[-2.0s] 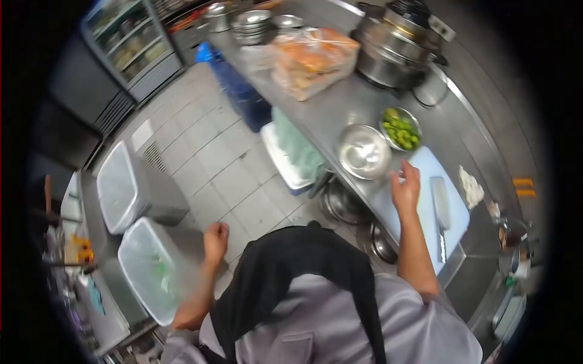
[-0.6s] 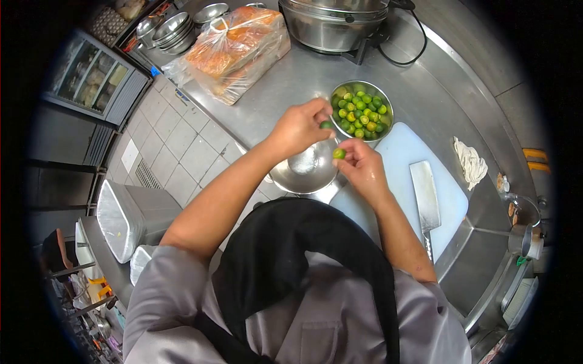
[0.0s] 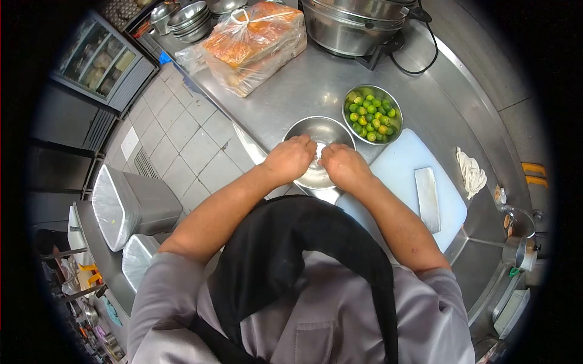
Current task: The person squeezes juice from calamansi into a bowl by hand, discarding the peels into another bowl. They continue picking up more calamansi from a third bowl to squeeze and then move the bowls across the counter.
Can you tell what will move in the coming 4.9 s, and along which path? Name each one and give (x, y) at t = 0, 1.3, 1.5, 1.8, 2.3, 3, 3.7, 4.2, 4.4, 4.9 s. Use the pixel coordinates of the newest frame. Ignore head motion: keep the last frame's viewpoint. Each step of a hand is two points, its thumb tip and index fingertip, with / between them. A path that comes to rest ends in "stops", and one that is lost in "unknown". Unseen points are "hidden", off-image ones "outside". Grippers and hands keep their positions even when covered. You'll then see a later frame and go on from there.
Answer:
shallow steel bowl: (188, 15) (188, 15) (188, 15) (188, 15) (188, 15) outside (300, 92) (305, 96) stops
small green calamansi: hidden hidden hidden (329, 145) (324, 150) (324, 162) (331, 134) (340, 158) (334, 161) (316, 106)
small green calamansi: hidden hidden hidden (337, 150) (347, 165) (345, 155) (342, 146) (343, 160) (339, 162) (321, 135)
left hand: (313, 158)/(308, 153) (321, 155)/(313, 153) (319, 154)/(315, 151) (328, 148)/(334, 123) (195, 14)/(193, 10) (165, 1)/(170, 4) (298, 126)/(300, 118) (337, 165)/(339, 160) (331, 163)/(332, 157) (320, 101)/(317, 90)
right hand: (321, 164)/(328, 160) (324, 161)/(332, 164) (328, 152)/(337, 158) (327, 153)/(333, 147) (327, 160)/(333, 158) (324, 166)/(332, 170) (332, 143)/(337, 141) (343, 167)/(343, 156) (342, 168)/(347, 164) (360, 107)/(362, 98)

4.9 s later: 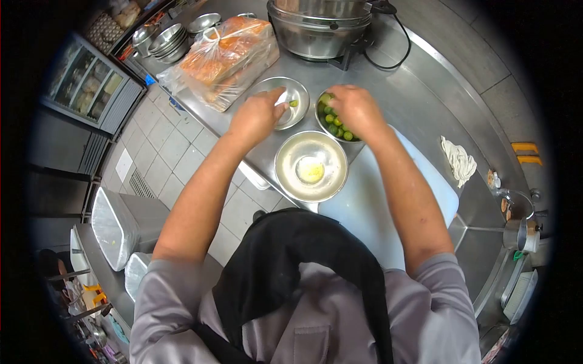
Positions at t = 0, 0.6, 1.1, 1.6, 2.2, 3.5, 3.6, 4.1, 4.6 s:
small green calamansi: (298, 140) (271, 110) (271, 110) (271, 110) (271, 110) (271, 110) (271, 110) (271, 110) hidden
small green calamansi: hidden (356, 139) (323, 166) (324, 164) (325, 162) (316, 163) (313, 159) (299, 134) hidden
left hand: (287, 107)/(285, 97) (335, 113)/(338, 106) (303, 162)/(307, 148) (303, 169)/(303, 166) (302, 166)/(307, 160) (301, 159)/(300, 153) (302, 160)/(297, 158) (289, 131)/(288, 124) (337, 116)/(341, 112)
right hand: (328, 107)/(330, 99) (350, 141)/(351, 133) (324, 175)/(324, 164) (316, 174)/(324, 170) (323, 165)/(323, 163) (315, 166)/(323, 163) (311, 168)/(322, 165) (298, 141)/(304, 135) (351, 124)/(353, 113)

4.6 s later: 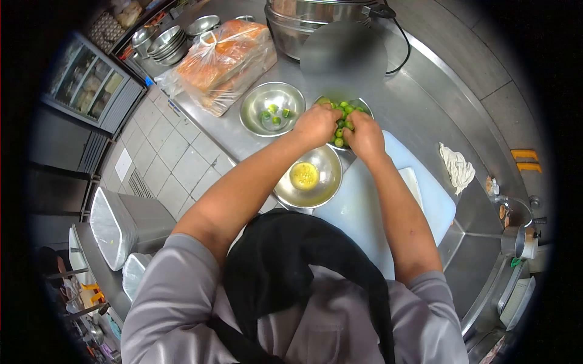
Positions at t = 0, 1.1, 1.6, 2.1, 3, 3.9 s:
left hand: (333, 123)/(337, 119) (297, 178)/(291, 174) (293, 173)/(297, 164) (296, 176)/(286, 173) (297, 178)/(289, 175) (279, 111)/(277, 99)
right hand: (347, 131)/(350, 120) (306, 178)/(313, 176) (308, 177)/(308, 169) (301, 185)/(308, 180) (305, 185)/(313, 182) (313, 120)/(315, 106)

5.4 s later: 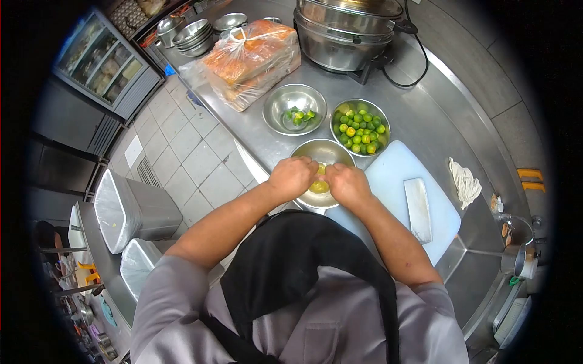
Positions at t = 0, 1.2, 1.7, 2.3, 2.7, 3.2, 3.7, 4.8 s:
small green calamansi: hidden hidden hidden (372, 146) (327, 177) (329, 175) stops
left hand: (314, 177)/(310, 173) (313, 173)/(307, 172) (312, 99)/(307, 84) (361, 122)/(366, 112) (315, 169)/(317, 161) (319, 176)/(312, 172) (314, 171)/(320, 160) (314, 173)/(317, 164)
right hand: (326, 178)/(332, 177) (322, 178)/(329, 180) (357, 117)/(361, 107) (376, 149)/(373, 139) (330, 183)/(329, 176) (327, 181)/(331, 180) (332, 178)/(333, 174) (331, 176)/(327, 168)

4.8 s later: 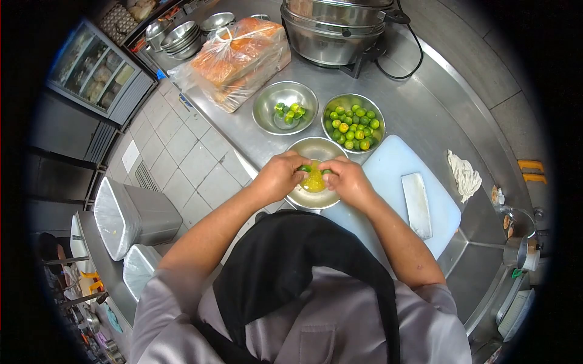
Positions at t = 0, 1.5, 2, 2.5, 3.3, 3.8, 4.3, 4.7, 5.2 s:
small green calamansi: hidden hidden (349, 157) (320, 180) (329, 175) (335, 173) (332, 176) (330, 178) (327, 181)
small green calamansi: hidden hidden hidden (314, 127) (310, 153) (308, 169) (308, 171) stops
left hand: (306, 174)/(309, 164) (343, 113)/(347, 110) (339, 115)/(344, 111) (316, 125)/(318, 121) (320, 175)/(311, 172) (306, 175)/(312, 165) (316, 178)/(307, 177) (311, 175)/(311, 171) (306, 176)/(311, 169)
right hand: (325, 176)/(320, 167) (362, 112)/(363, 105) (345, 164)/(347, 154) (318, 182)/(325, 179) (326, 182)/(330, 179) (328, 176)/(330, 170) (320, 185)/(327, 182) (321, 179)/(327, 177) (329, 186)/(327, 180)

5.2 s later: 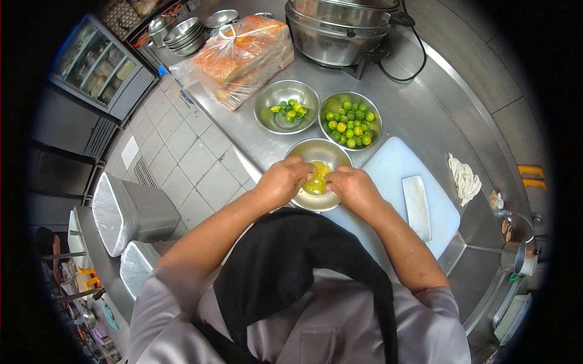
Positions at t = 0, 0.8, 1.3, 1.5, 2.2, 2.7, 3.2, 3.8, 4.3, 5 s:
yellow-green calamansi: hidden hidden hidden (339, 119) (322, 147) (309, 169) (311, 171) (305, 167) hidden hidden
small green calamansi: hidden hidden hidden (368, 116) (323, 176) (323, 180) (319, 179) (335, 172) hidden hidden
left hand: (308, 176)/(312, 169) (309, 105)/(311, 94) (343, 131)/(350, 123) (340, 126)/(344, 114) (311, 175)/(310, 166) (310, 171)/(312, 162) (311, 176)/(303, 174) (308, 174)/(312, 162) (313, 182)/(308, 179) (321, 112)/(323, 104)
right hand: (330, 187)/(328, 180) (354, 115)/(351, 103) (361, 119)/(360, 113) (368, 120)/(367, 111) (325, 183)/(326, 177) (325, 181)/(326, 175) (320, 183)/(328, 181) (332, 179)/(331, 170) (321, 184)/(327, 183) (355, 126)/(354, 118)

